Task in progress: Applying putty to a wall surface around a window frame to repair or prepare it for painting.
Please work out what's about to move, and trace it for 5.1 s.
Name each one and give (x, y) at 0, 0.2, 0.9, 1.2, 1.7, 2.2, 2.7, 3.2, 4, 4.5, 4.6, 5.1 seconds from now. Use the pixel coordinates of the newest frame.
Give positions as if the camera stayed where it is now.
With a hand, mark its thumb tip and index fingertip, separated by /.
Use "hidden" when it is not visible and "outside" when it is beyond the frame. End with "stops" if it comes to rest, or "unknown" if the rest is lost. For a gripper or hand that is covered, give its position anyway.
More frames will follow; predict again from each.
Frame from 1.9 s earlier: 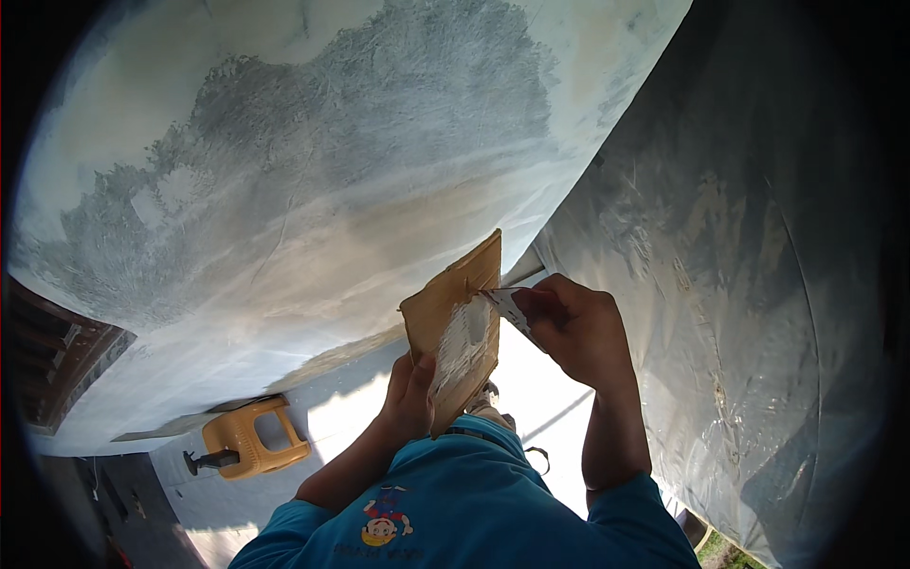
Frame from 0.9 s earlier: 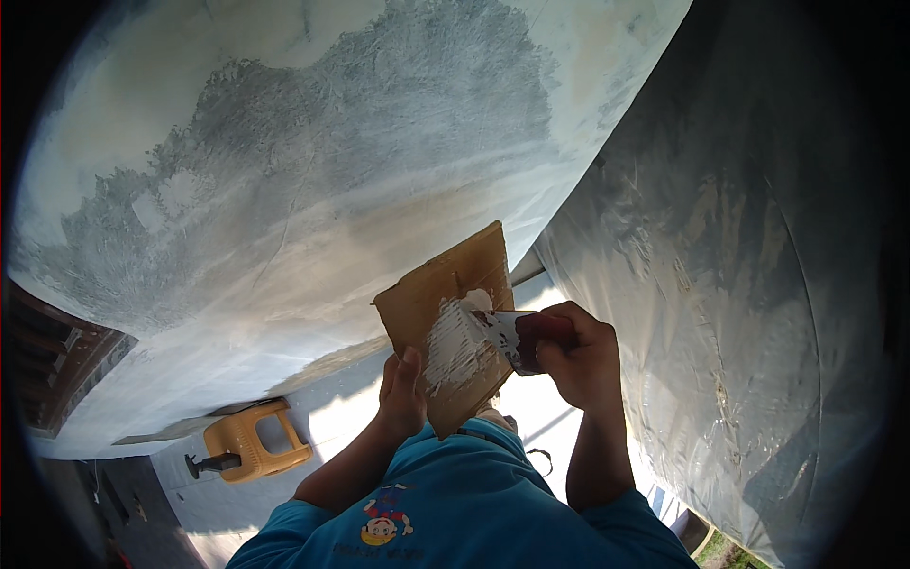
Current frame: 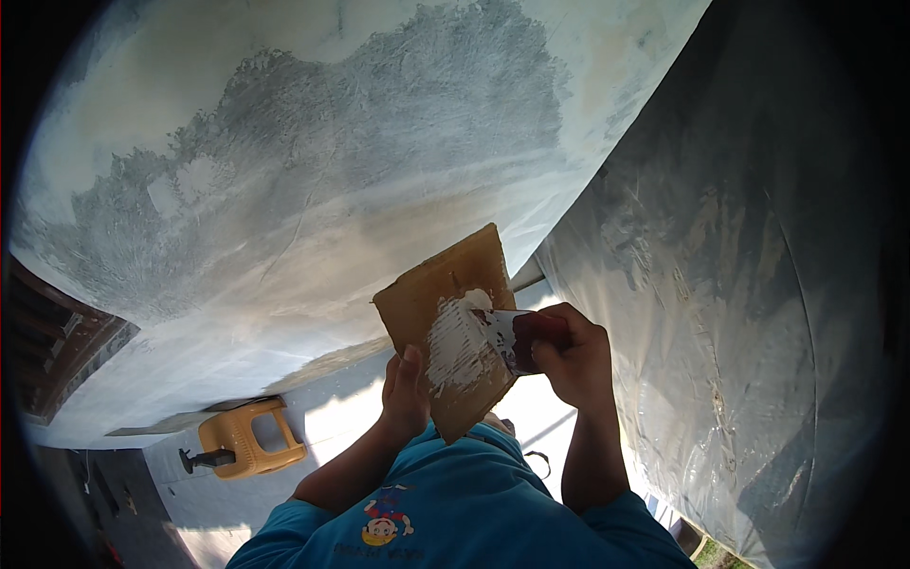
cardboard palette with putty: (451, 327) (451, 333) (442, 358) (439, 410) (380, 488) (246, 514) (178, 489) (133, 477) (117, 470) (106, 465) stops
red putty scraper: (520, 339) (532, 330) (532, 377) (527, 433) (421, 529) (267, 554) (173, 525) (128, 481) (88, 443) (66, 406) stops
left hand: (413, 347)/(441, 330) (406, 350)/(436, 334) (396, 385)/(423, 364) (392, 442)/(418, 417) (337, 521)/(363, 486) (230, 541)/(248, 514) (184, 524)/(186, 500) (126, 496)/(135, 476) (103, 467)/(114, 458) (93, 454)/(106, 450) (93, 451)/(106, 449) (93, 444)/(106, 445)
right hand: (539, 345)/(533, 320) (546, 336)/(544, 312) (547, 383)/(549, 357) (536, 443)/(537, 421) (445, 537)/(437, 525) (282, 564)/(275, 550) (186, 533)/(176, 523) (133, 486)/(126, 476) (87, 447)/(86, 436) (70, 414)/(65, 407) (72, 413)/(66, 404) (66, 419)/(59, 409)

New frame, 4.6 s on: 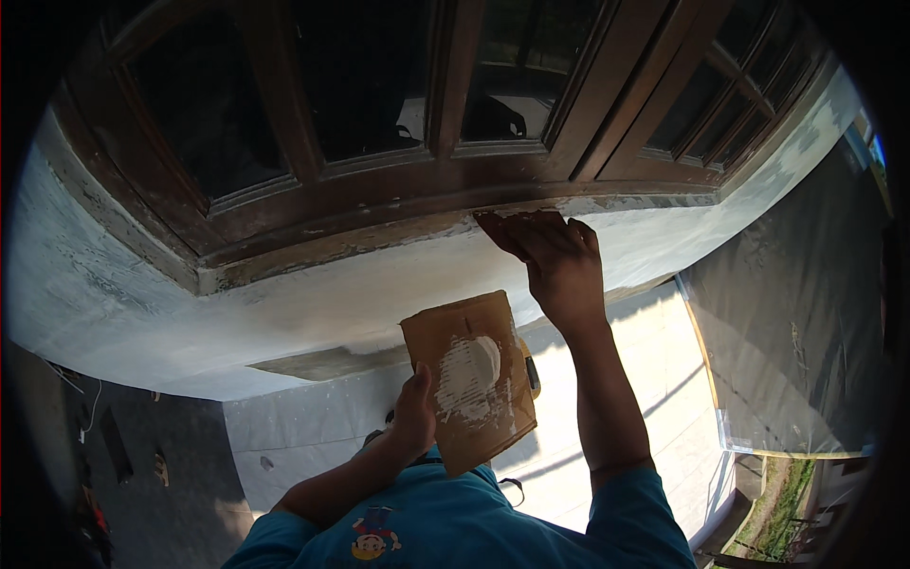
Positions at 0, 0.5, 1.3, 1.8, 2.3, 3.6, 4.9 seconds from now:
cardboard palette with putty: (469, 378) (452, 374) (457, 359) (458, 359) (464, 357) stops
red putty scraper: (505, 230) (517, 229) (524, 246) (511, 231) (517, 259) (500, 241) (491, 226)
left hand: (419, 360)/(454, 356) (404, 349)/(441, 350) (409, 352)/(438, 345) (412, 354)/(441, 346) (417, 344)/(447, 335) (415, 343)/(445, 337) (416, 351)/(440, 344)
right hand: (531, 247)/(517, 228) (555, 246)/(537, 221) (537, 281)/(519, 254) (536, 260)/(508, 233) (527, 294)/(511, 263) (511, 274)/(491, 249) (530, 235)/(505, 224)

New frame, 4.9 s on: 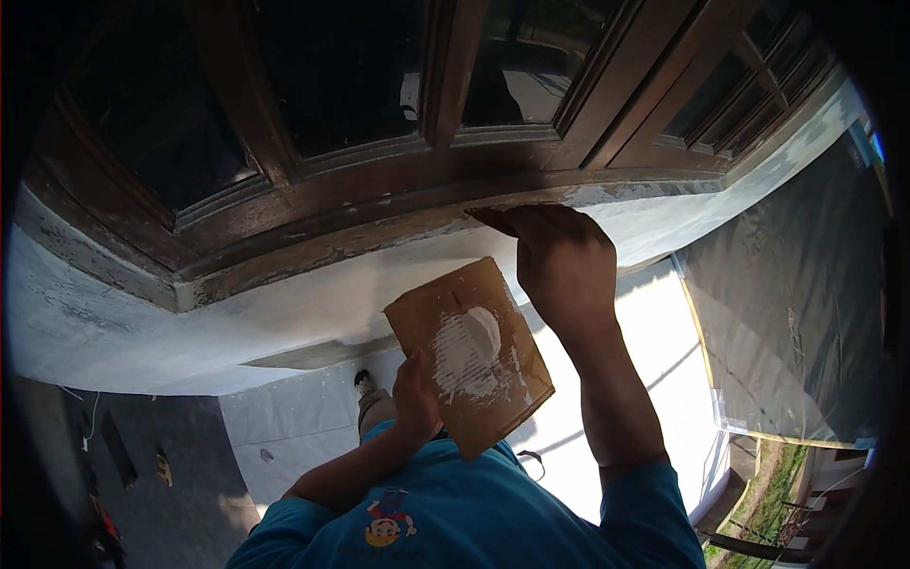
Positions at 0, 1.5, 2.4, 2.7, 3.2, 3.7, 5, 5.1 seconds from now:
cardboard palette with putty: (469, 354) (462, 358) (460, 355) (445, 364) (420, 373) (403, 381) (398, 383) (396, 386)
red putty scraper: (498, 220) (539, 261) (585, 281) (563, 272) (475, 250) (481, 262) (470, 229) (452, 267)
left hand: (414, 350)/(440, 340) (404, 350)/(435, 338) (394, 353)/(425, 340) (381, 362)/(409, 346) (358, 369)/(388, 353) (339, 373)/(370, 360) (335, 376)/(367, 362) (333, 380)/(362, 365)
right hand: (540, 232)/(513, 219) (564, 276)/(546, 261) (606, 295)/(611, 281) (576, 291)/(580, 267) (485, 266)/(478, 242) (492, 289)/(482, 266) (503, 247)/(486, 227) (482, 276)/(468, 261)

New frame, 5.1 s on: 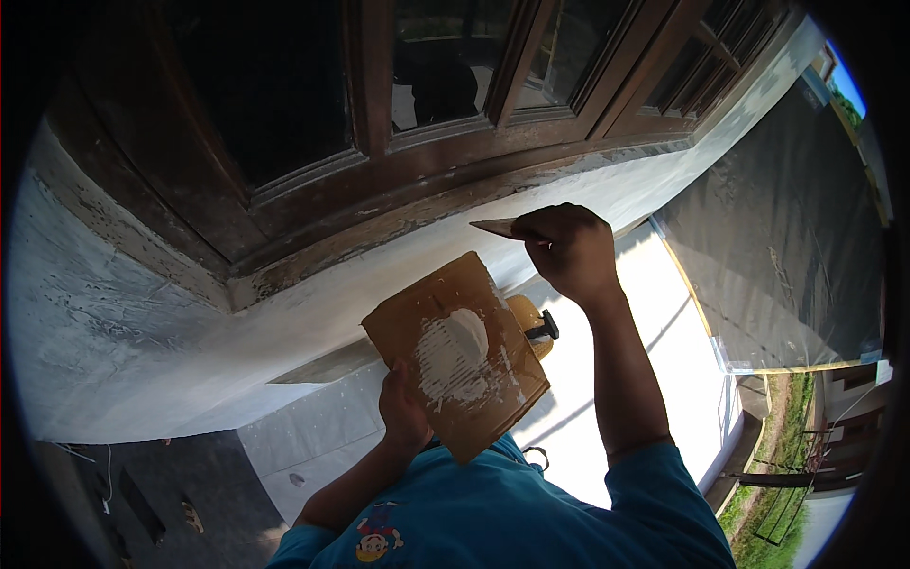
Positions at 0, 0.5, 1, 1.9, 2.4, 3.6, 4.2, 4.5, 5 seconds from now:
cardboard palette with putty: (456, 354) (450, 354) (434, 363) (437, 355) (434, 358) (428, 362) (436, 362) stops
red putty scraper: (505, 228) (541, 205) (501, 246) (545, 201) (528, 206) (555, 227) (543, 195) (519, 223) (545, 199)
left hand: (395, 360)/(419, 342) (390, 363)/(412, 345) (372, 373)/(393, 357) (375, 362)/(399, 345) (374, 363)/(397, 345) (368, 370)/(391, 350) (374, 368)/(397, 346) stops
right hand: (531, 232)/(520, 220) (564, 226)/(553, 206) (497, 273)/(497, 240) (541, 233)/(554, 193) (514, 244)/(534, 198) (568, 247)/(554, 220) (573, 212)/(552, 195) (553, 228)/(531, 214) (576, 214)/(554, 198)

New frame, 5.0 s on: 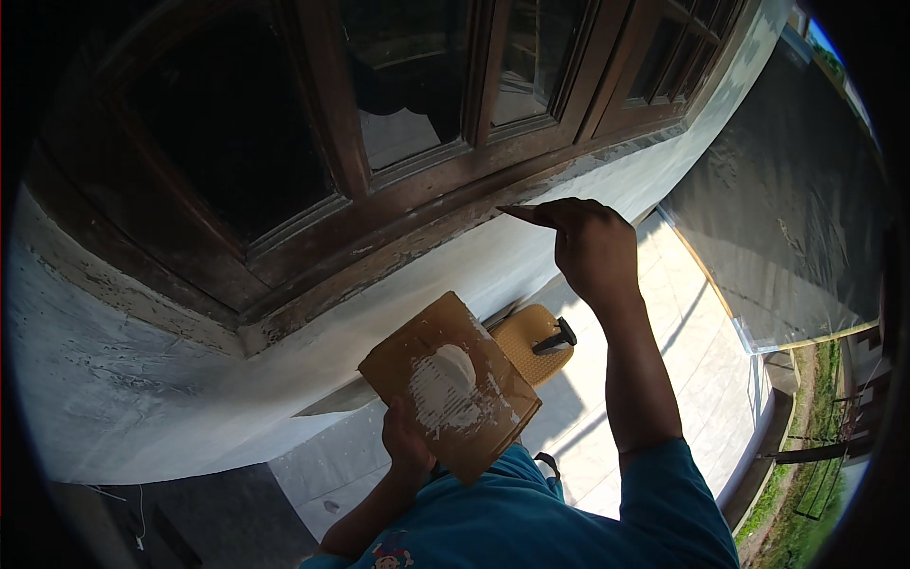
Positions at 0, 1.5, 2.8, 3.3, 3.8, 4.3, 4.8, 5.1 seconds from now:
red putty scraper: (530, 215) (531, 201) (552, 185) (551, 196) (514, 218) (486, 246) (487, 227) (492, 334)
right hand: (563, 225)/(540, 213) (571, 204)/(547, 196) (577, 202)/(560, 192) (582, 209)/(566, 202) (545, 227)/(531, 224) (522, 247)/(506, 242) (518, 246)/(490, 229) (513, 349)/(500, 339)

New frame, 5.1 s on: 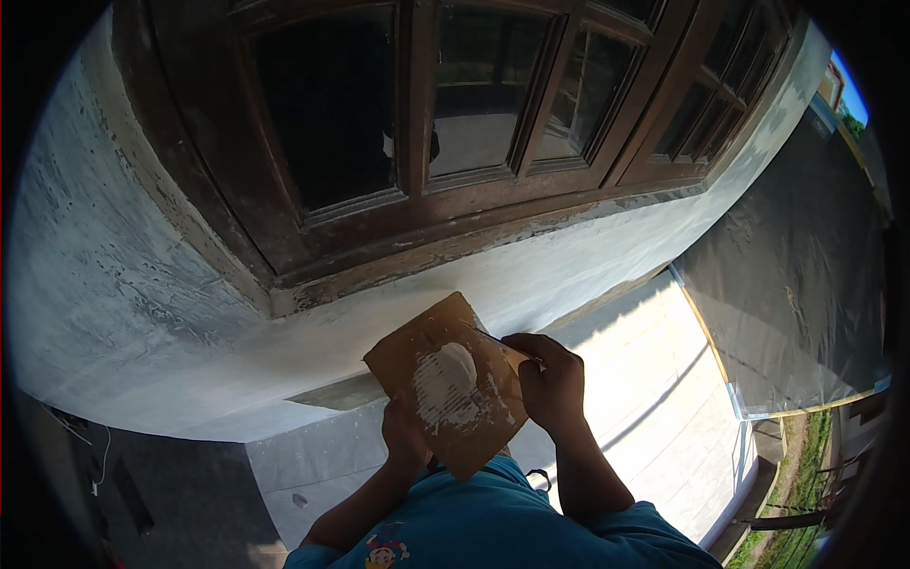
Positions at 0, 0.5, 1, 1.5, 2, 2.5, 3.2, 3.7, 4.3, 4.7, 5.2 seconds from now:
cardboard palette with putty: (448, 384) (460, 389) (457, 403) (379, 413) (365, 417) (359, 411) (366, 411) (364, 408) stops
red putty scraper: (503, 343) (561, 379) (556, 384) (468, 356) (358, 304) (358, 306) (356, 323) (368, 295) (344, 311) (366, 292) (342, 318)
left hand: (396, 390)/(419, 372) (412, 394)/(433, 375) (404, 411)/(426, 389) (329, 408)/(355, 398) (322, 405)/(354, 405) (316, 402)/(347, 404) (322, 400)/(351, 401) (318, 398)/(346, 395) (310, 406)/(337, 401) stops
right hand: (520, 360)/(509, 349) (579, 385)/(572, 365) (578, 388)/(568, 370) (485, 374)/(481, 354) (372, 329)/(350, 302) (378, 320)/(367, 304) (375, 325)/(371, 319) (379, 308)/(377, 308) (358, 311)/(363, 312) (376, 306)/(375, 306) (361, 324)/(354, 317)

